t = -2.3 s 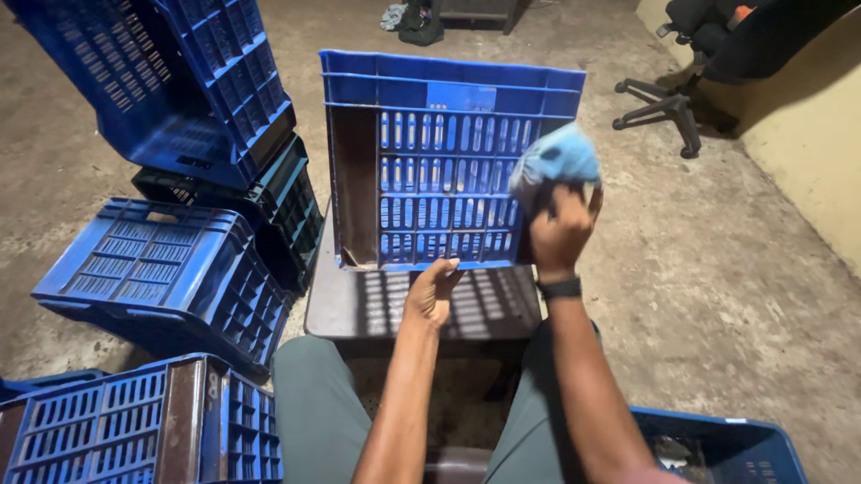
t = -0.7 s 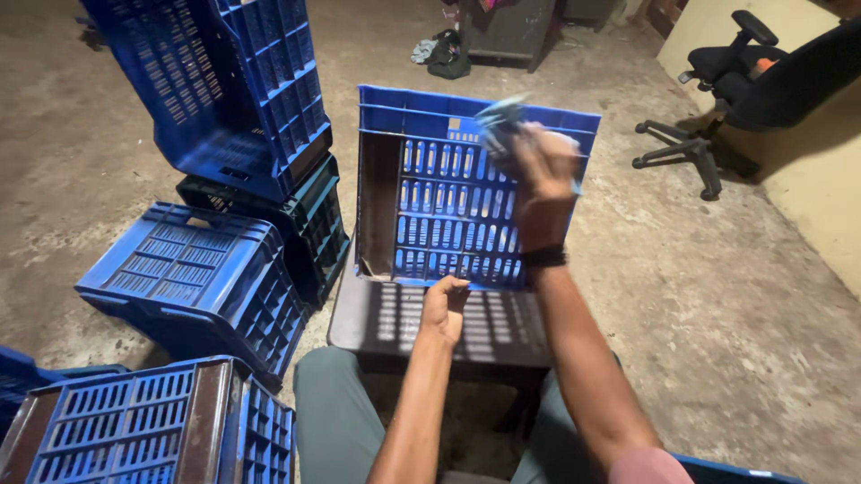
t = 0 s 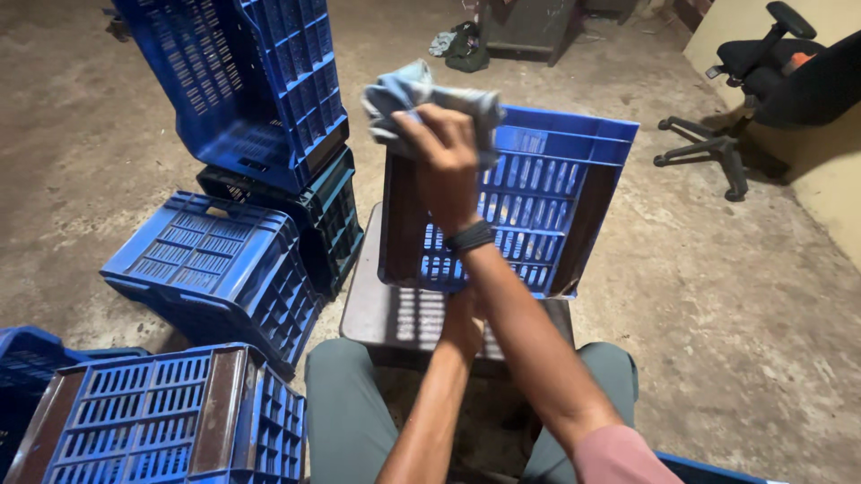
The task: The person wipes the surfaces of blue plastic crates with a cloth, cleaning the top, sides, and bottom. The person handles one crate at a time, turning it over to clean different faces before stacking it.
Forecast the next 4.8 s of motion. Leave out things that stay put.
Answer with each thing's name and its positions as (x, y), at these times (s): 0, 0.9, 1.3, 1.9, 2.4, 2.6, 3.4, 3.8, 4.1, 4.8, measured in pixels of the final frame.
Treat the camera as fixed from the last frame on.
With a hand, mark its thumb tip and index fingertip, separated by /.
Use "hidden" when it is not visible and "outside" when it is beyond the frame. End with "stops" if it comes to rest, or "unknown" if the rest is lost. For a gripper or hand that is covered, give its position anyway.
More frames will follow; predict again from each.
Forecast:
light blue cloth: (428, 110) (431, 105) (586, 132) (417, 172) (458, 100) (429, 165) (397, 197) (433, 116) (436, 208) (444, 177)
blue crate with brown corners: (500, 202) (505, 199) (502, 197) (504, 185) (514, 173) (510, 163) (497, 163) (497, 172) stops
left hand: (487, 287)/(485, 280) (488, 288)/(488, 281) (498, 292)/(496, 286) (471, 273)/(477, 260) (486, 271)/(488, 257) (457, 263)/(472, 247) (450, 268)/(461, 253) (449, 273)/(459, 262) (421, 267)/(456, 246) (422, 264)/(461, 245)
right hand: (420, 140)/(404, 114) (425, 135)/(417, 114) (573, 158)/(576, 126) (421, 226)/(398, 213) (444, 146)/(430, 139) (423, 212)/(417, 209) (405, 246)/(401, 239) (445, 150)/(430, 139) (451, 237)/(424, 227) (460, 202)/(445, 185)

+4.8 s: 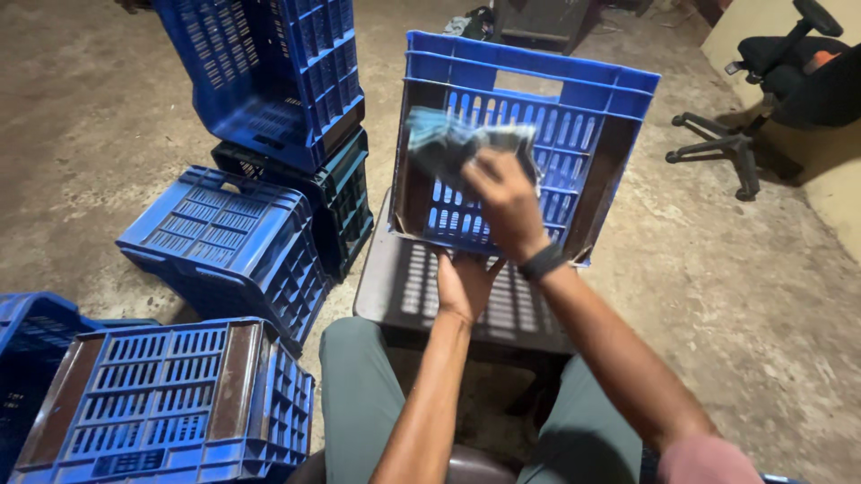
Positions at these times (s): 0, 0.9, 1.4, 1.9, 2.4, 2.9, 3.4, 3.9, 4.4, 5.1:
light blue cloth: (468, 151) (528, 178) (548, 164) (506, 185) (607, 200) (586, 229) (620, 136) (547, 237) (586, 79) (477, 143)
blue crate with brown corners: (518, 151) (508, 154) (515, 137) (508, 140) (500, 153) (502, 154) (502, 158) (484, 166) (514, 152) (526, 157)
left hand: (437, 240)/(477, 224) (427, 240)/(468, 224) (432, 236)/(473, 219) (450, 236)/(476, 226) (454, 247)/(469, 237) (456, 245)/(473, 234) (462, 245)/(468, 237) (410, 245)/(454, 226) (429, 245)/(472, 225) (441, 248)/(480, 228)
right hand: (483, 177)/(469, 158) (545, 228)/(540, 193) (569, 169)/(561, 140) (518, 232)/(509, 208) (616, 223)/(616, 210) (583, 270)/(580, 253) (614, 191)/(613, 175) (541, 283)/(546, 262) (573, 128)/(578, 91) (486, 187)/(477, 184)

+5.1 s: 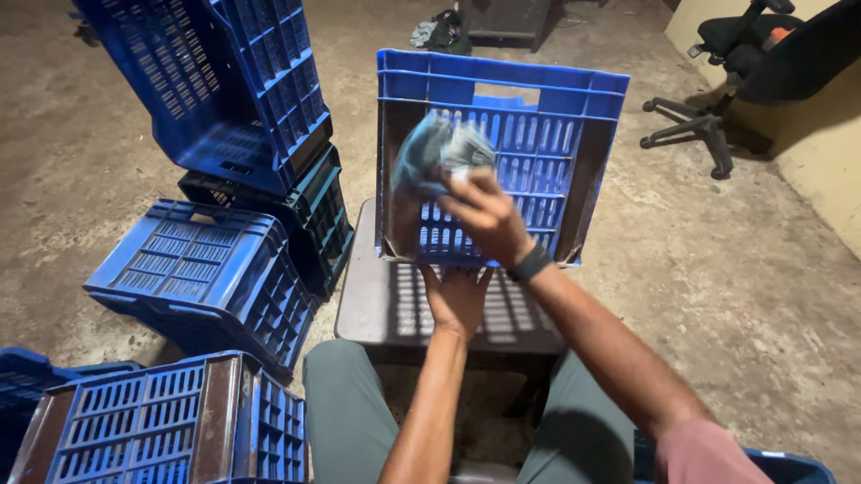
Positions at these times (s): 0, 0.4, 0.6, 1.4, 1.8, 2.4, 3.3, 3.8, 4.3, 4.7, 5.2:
light blue cloth: (441, 155) (427, 144) (415, 245) (467, 235) (540, 229) (489, 151) (537, 108) (785, 132) hidden hidden hidden
blue crate with brown corners: (495, 161) (498, 166) (503, 173) (501, 149) (491, 160) (504, 172) (500, 214) (631, 225) (744, 375) (722, 392) (742, 379)
left hand: (419, 261)/(457, 237) (425, 266)/(464, 242) (434, 270)/(466, 248) (419, 257)/(459, 238) (415, 257)/(454, 235) (424, 269)/(458, 243) (423, 292)/(449, 269) (535, 314)/(559, 311) (287, 335)/(318, 328) (86, 412)/(97, 409) (198, 139)/(152, 141)
right hand: (455, 198)/(445, 196) (432, 190)/(412, 177) (428, 285)/(413, 279) (483, 282)/(476, 272) (567, 263)/(562, 252) (493, 175)/(476, 161) (588, 135)/(590, 113) (784, 125)/(781, 120) (748, 209)/(744, 202) (747, 278)/(743, 270) unknown

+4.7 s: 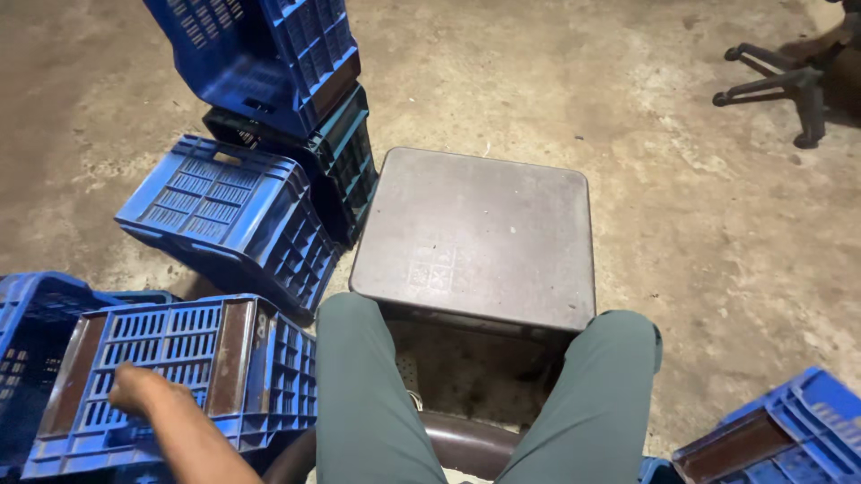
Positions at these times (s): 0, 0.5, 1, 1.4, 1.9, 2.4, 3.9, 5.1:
light blue cloth: hidden hidden hidden outside outside (585, 204) (587, 208) (495, 196)
blue crate with brown corners: (780, 437) (816, 458) stops
blue crate with white lettering: (262, 56) (262, 56) (249, 64) (326, 45) (455, 151) (488, 211) (497, 187) (489, 233)
left hand: (138, 343)/(148, 341) (237, 90)/(195, 90) (175, 8)/(165, 17) (178, 43)/(184, 42) (359, 226)/(368, 205) (428, 304)/(427, 299) (356, 172)/(347, 148) (363, 155)/(366, 141)

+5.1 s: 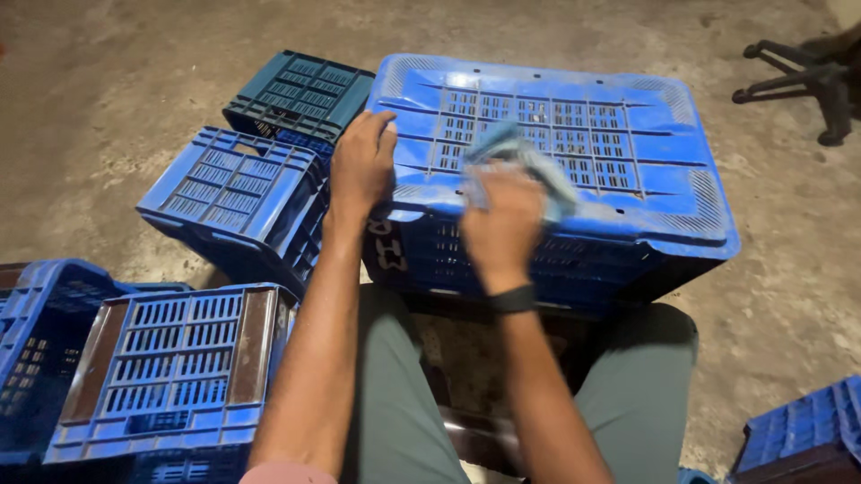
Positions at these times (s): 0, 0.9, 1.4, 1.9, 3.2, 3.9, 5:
light blue cloth: (518, 168) (583, 71) (382, 75) (498, 64) (664, 106) (639, 98) (478, 170)
blue crate with white lettering: (538, 181) (517, 175) (528, 176) (536, 182) (518, 186) stops
left hand: (385, 129)/(386, 117) (377, 120)/(363, 101) (380, 120)/(337, 94) (388, 125)/(369, 109) (422, 136)/(404, 125) (438, 143)/(422, 121) (431, 132)/(416, 126)
right hand: (468, 191)/(473, 171) (582, 113)/(569, 99) (375, 114)/(366, 95) (520, 101)/(503, 82) (680, 141)/(663, 116) (662, 112)/(649, 88) (521, 228)/(483, 183)

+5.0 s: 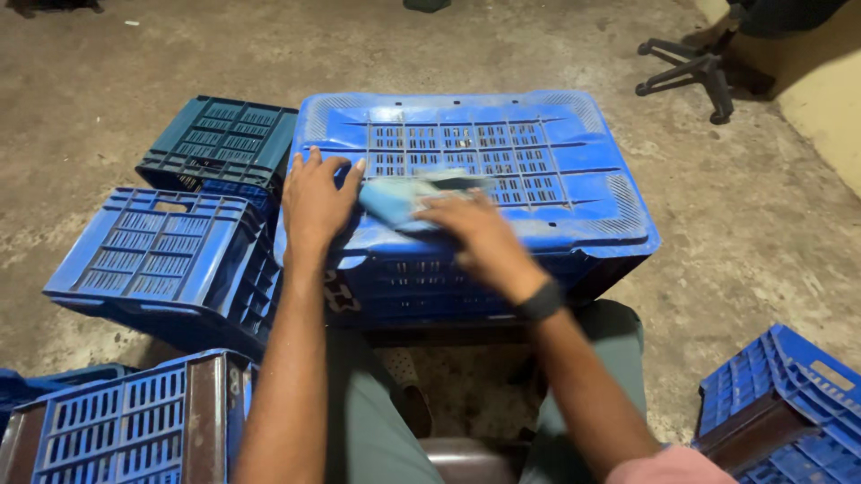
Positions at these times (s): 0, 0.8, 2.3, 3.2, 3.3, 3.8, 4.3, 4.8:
light blue cloth: (417, 199) (402, 171) (286, 166) (330, 215) (349, 225) (491, 186) (465, 191) (503, 169)
left hand: (361, 166)/(346, 162) (361, 163)/(353, 161) (192, 184)/(221, 161) (222, 155)/(265, 152) (237, 149)/(279, 150) (233, 154)/(279, 154) (240, 157)/(287, 157) (287, 160)/(293, 152)
right hand: (471, 251)/(424, 212) (408, 221)/(367, 198) (324, 204)/(286, 193) (371, 253)/(301, 237) (422, 268)/(347, 254) (459, 217)/(454, 190) (492, 233)/(458, 205) (471, 195)/(460, 170)

